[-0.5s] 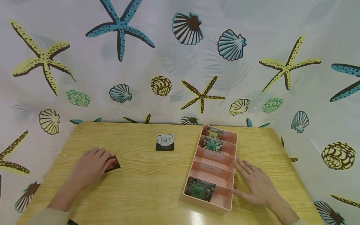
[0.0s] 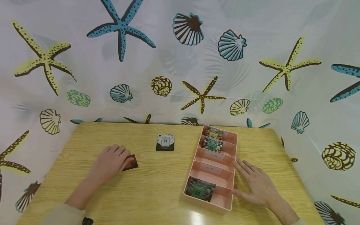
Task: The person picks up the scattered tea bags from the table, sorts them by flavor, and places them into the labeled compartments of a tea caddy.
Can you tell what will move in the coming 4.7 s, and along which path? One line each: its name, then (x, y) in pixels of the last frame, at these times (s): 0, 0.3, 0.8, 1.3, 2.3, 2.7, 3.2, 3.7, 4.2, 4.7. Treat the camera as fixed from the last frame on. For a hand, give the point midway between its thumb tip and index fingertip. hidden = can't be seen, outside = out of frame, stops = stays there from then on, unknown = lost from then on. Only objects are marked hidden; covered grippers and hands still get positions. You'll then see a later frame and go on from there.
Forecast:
red and black tea bag: (127, 162) (142, 166) (167, 167) (186, 165) (206, 174) (206, 176) (205, 173) stops
left hand: (127, 153) (141, 156) (163, 157) (179, 155) (199, 165) (196, 166) (180, 144) (165, 135) (162, 137) (161, 138)

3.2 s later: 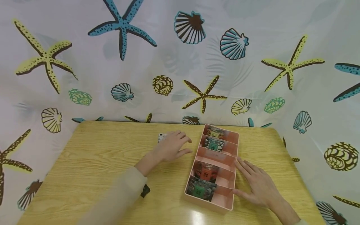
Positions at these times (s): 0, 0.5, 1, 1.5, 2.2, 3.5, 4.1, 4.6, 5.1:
white and black tea bag: (164, 139) (164, 139) (167, 141) (166, 142) (166, 143) (182, 144) (191, 144) (204, 147) (211, 152)
left hand: (181, 143) (166, 134) (163, 136) (162, 137) (161, 136) (175, 136) (183, 136) (195, 140) (201, 144)

